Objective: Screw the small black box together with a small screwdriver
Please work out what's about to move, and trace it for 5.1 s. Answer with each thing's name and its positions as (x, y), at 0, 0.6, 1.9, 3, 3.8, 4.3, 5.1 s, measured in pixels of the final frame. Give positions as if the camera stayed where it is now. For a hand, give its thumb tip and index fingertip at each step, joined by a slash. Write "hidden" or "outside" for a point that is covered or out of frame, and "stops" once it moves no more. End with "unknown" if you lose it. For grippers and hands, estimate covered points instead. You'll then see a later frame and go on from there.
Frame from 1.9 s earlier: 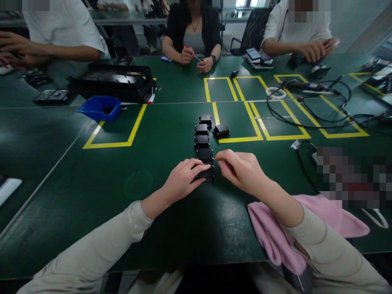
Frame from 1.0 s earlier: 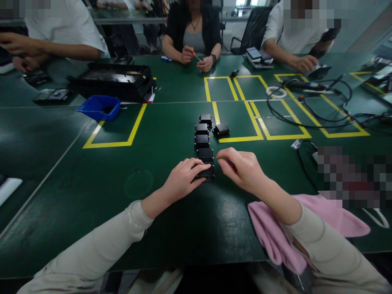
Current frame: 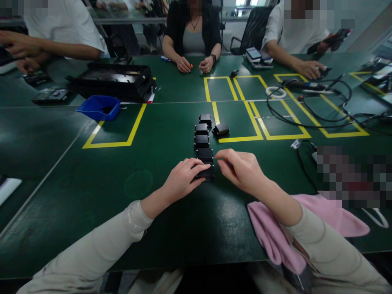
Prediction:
right hand: (220, 160)/(216, 161) (215, 165)/(216, 166) stops

